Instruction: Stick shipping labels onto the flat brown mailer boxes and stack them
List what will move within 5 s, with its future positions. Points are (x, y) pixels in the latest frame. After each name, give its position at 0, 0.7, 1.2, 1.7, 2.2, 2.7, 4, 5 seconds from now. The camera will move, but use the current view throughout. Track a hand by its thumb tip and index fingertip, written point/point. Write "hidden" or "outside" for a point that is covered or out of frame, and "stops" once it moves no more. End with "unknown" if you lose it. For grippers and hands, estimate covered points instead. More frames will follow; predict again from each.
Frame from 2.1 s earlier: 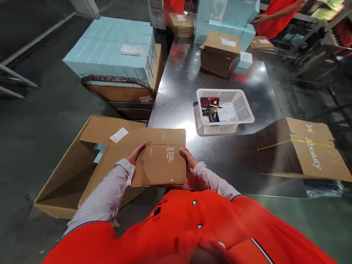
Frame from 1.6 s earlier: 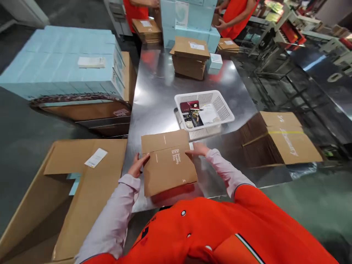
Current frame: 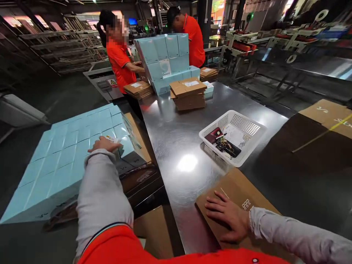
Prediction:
strip of white shipping labels: (112, 141) (278, 198) (320, 165) (312, 182) (280, 205) (284, 231) (253, 234) (253, 234)
white pen with black cap: (221, 136) (221, 136) (221, 136) (217, 135) (213, 135) (236, 188) (231, 187) (230, 184)
left hand: (123, 144)/(108, 139) (265, 198)/(266, 191) (325, 187)/(326, 187) unknown
right hand: (224, 240)/(206, 216) (266, 183)/(256, 186) (313, 157)/(301, 161) (309, 175)/(296, 177) (275, 209)/(256, 190) (254, 207)/(243, 197) (240, 226)/(250, 221) (238, 218)/(250, 218)

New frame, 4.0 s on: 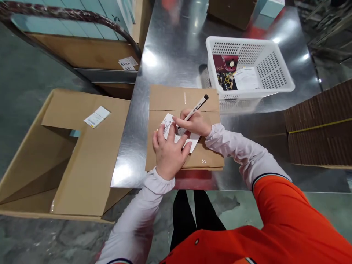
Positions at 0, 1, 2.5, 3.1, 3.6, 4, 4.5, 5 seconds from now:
white pen with black cap: (195, 109) (197, 107) (199, 106) stops
right hand: (171, 117)/(184, 124) (176, 116)/(186, 122) (179, 113)/(189, 119) (181, 111)/(191, 118) (180, 111)/(190, 118) (181, 112)/(191, 118) (181, 111)/(191, 117) (176, 110)/(189, 118)

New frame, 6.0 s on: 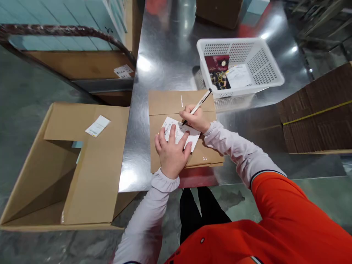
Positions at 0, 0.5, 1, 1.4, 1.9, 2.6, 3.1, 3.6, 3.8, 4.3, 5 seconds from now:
strip of white shipping labels: (180, 134) (180, 133) (176, 133) (196, 153) (211, 242) outside (230, 253) (205, 200) (205, 199) outside hidden
white pen with black cap: (199, 106) (220, 76) (225, 81) stops
left hand: (188, 144)/(187, 133) (181, 143)/(182, 129) (171, 136)/(169, 132) (184, 146)/(175, 145) (201, 243)/(189, 214) outside outside/(209, 261) (201, 223)/(199, 222) (206, 213)/(203, 213) outside unknown
right hand: (176, 112)/(188, 118) (212, 75)/(222, 82) (183, 139)/(189, 132) (198, 171)/(196, 149) outside/(221, 219) outside/(254, 232) (242, 217)/(238, 208) (209, 192)/(211, 193) (211, 210)/(211, 197) outside unknown

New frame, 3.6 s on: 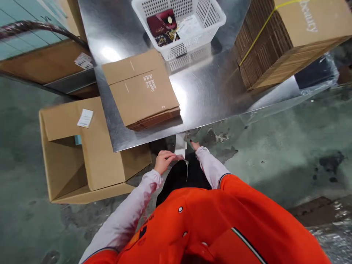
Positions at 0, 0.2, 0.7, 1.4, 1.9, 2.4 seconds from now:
strip of white shipping labels: (181, 145) (179, 143) (166, 184) (141, 199) (137, 171) (153, 122)
left hand: (176, 157)/(175, 157) (179, 150)/(177, 151) (150, 172)/(153, 170) (131, 199)/(135, 191) (140, 165)/(144, 160) (149, 128)/(151, 129)
right hand: (186, 141)/(189, 142) (185, 150)/(184, 142) (154, 173)/(162, 172) (135, 198)/(131, 179) (138, 166)/(148, 158) (143, 83)/(147, 76)

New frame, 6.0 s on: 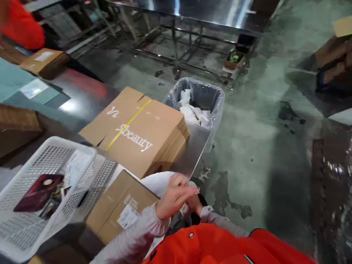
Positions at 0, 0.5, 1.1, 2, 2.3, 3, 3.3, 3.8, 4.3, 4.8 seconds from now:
strip of white shipping labels: (183, 221) (194, 200) outside hidden hidden outside outside hidden outside outside
white label backing paper: (162, 182) (203, 116) hidden hidden hidden hidden hidden hidden hidden hidden
left hand: (193, 191)/(195, 193) (213, 119)/(212, 119) outside unknown

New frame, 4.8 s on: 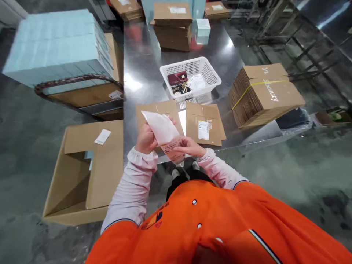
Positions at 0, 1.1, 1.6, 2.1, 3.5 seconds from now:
strip of white shipping labels: (166, 136) (164, 149) (149, 156) (150, 133) (160, 151)
flat brown mailer box: (158, 122) (158, 122) (158, 122) (170, 116) (193, 126)
left hand: (157, 117)/(162, 118) (167, 152)/(167, 149) (150, 157)/(152, 156) (149, 126)/(153, 128) (156, 142)/(158, 146)
right hand: (176, 149)/(171, 140) (157, 124)/(159, 123) (160, 154)/(153, 146) (190, 127)/(191, 123) (155, 141)/(157, 143)

